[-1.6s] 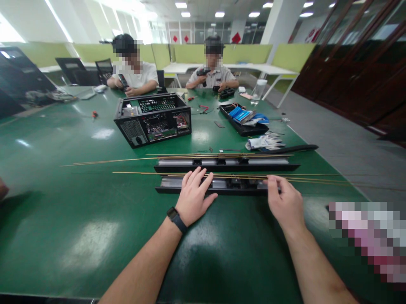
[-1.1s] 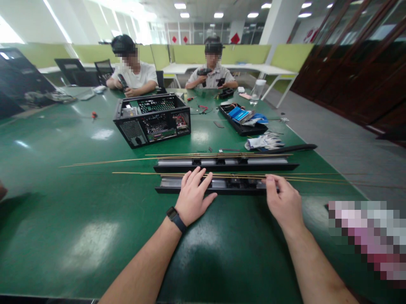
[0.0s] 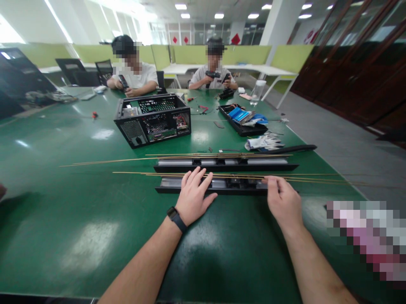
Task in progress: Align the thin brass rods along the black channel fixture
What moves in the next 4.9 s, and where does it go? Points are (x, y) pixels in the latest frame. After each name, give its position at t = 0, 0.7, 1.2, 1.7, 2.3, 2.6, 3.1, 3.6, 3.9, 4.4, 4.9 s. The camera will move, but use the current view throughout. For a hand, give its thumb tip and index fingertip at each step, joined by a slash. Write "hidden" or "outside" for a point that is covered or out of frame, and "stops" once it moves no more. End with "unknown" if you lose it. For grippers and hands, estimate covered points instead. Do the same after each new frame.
thin brass rod: (262, 178) (256, 178) (254, 177) (249, 177) (244, 178) (242, 178) (238, 177) (233, 177) (233, 177) (228, 177) (225, 177)
right hand: (269, 178)/(264, 179) (262, 180)/(257, 178) (265, 179)/(260, 178) (267, 179)/(261, 179) (260, 181)/(257, 179) (265, 179)/(260, 178) stops

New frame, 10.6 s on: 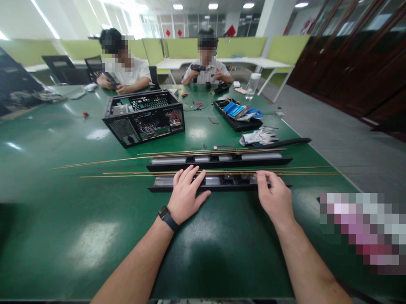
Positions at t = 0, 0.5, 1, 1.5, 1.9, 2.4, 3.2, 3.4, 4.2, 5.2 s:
thin brass rod: (211, 174) (212, 174) (213, 174) (205, 174) (203, 174) (203, 174) (200, 174) (199, 174) (197, 175) (195, 175)

